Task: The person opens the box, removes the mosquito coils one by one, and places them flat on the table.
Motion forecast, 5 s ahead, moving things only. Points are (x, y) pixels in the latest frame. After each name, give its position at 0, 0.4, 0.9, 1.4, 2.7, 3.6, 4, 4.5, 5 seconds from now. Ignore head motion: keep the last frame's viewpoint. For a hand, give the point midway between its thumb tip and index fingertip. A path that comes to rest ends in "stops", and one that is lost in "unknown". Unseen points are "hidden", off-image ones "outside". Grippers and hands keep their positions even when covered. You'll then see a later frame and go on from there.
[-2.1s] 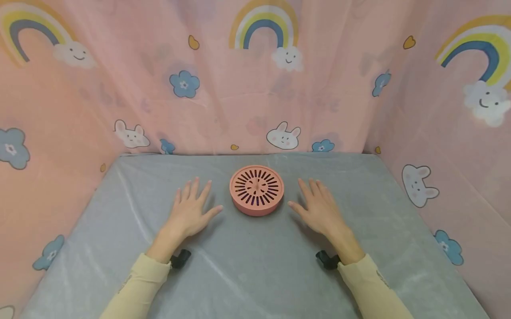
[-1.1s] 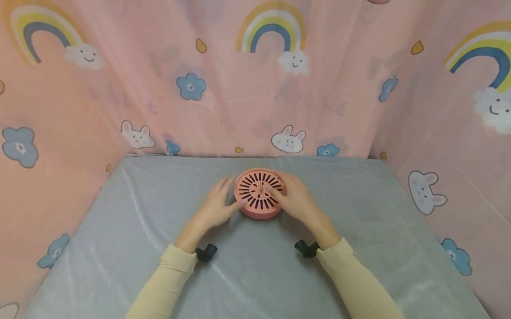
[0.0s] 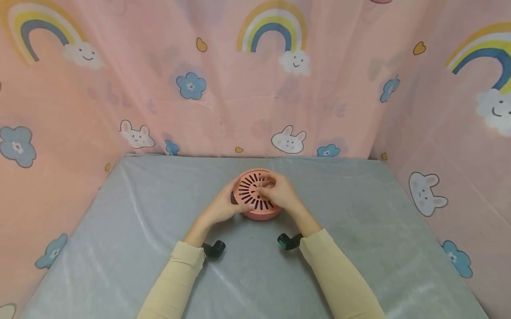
round pink slotted lid: (259, 190) (260, 190) (262, 188) (279, 181) (299, 178) stops
right hand: (265, 182) (264, 183) (269, 180) (286, 172) (306, 169) (308, 167) (296, 165) (278, 170) (264, 177)

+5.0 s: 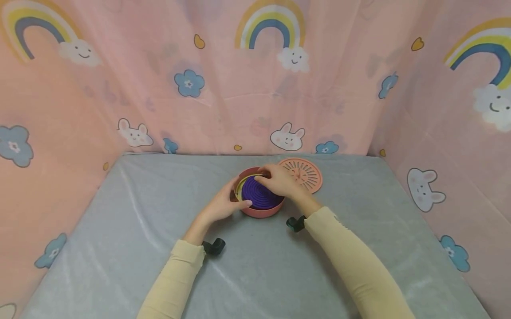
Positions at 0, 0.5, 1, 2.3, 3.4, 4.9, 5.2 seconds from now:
purple mosquito coil: (262, 192) (262, 191) (263, 190) (273, 181) (326, 180) (344, 188) (344, 189)
right hand: (263, 174) (260, 177) (260, 178) (281, 164) (338, 163) (363, 180) (366, 177)

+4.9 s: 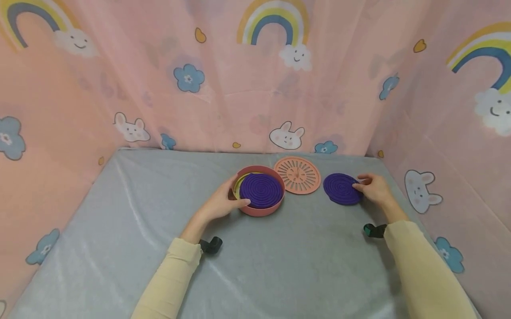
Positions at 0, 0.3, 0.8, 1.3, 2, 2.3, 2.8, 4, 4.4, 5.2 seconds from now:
right hand: (361, 181) (365, 178) (340, 172) (310, 169) (281, 171) (273, 172) (265, 172) (257, 175) (256, 177) (260, 173)

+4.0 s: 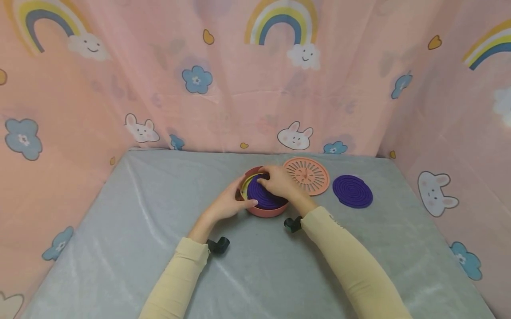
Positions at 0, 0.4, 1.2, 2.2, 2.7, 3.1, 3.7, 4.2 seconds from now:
purple mosquito coil: (267, 191) (267, 192) (269, 189) (270, 186) (286, 183) (303, 184) (336, 189) (367, 198)
right hand: (265, 175) (264, 178) (268, 174) (281, 167) (296, 165) (316, 164) (350, 171) (381, 181)

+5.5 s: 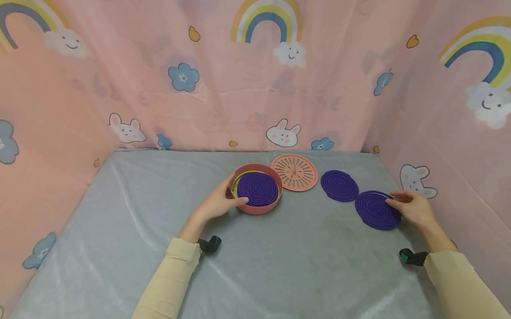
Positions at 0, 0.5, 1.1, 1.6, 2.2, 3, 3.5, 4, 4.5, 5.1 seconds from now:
right hand: (394, 196) (379, 187) (339, 175) (310, 173) (287, 171) (265, 170) (259, 171) stops

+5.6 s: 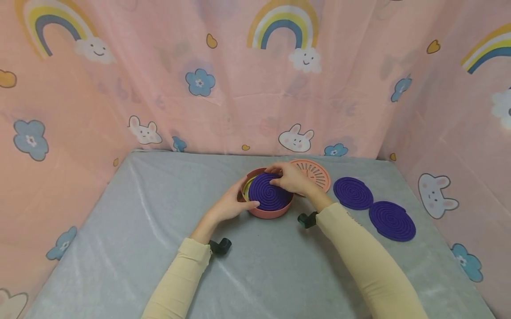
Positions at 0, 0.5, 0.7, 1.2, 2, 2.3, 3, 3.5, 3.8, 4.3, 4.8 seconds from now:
purple mosquito coil: (271, 191) (271, 189) (271, 188) (283, 184) (314, 191) (324, 200) (332, 215) stops
right hand: (275, 176) (277, 174) (281, 172) (295, 167) (329, 174) (339, 183) (346, 199) (348, 200) (351, 194) (343, 187) (318, 186)

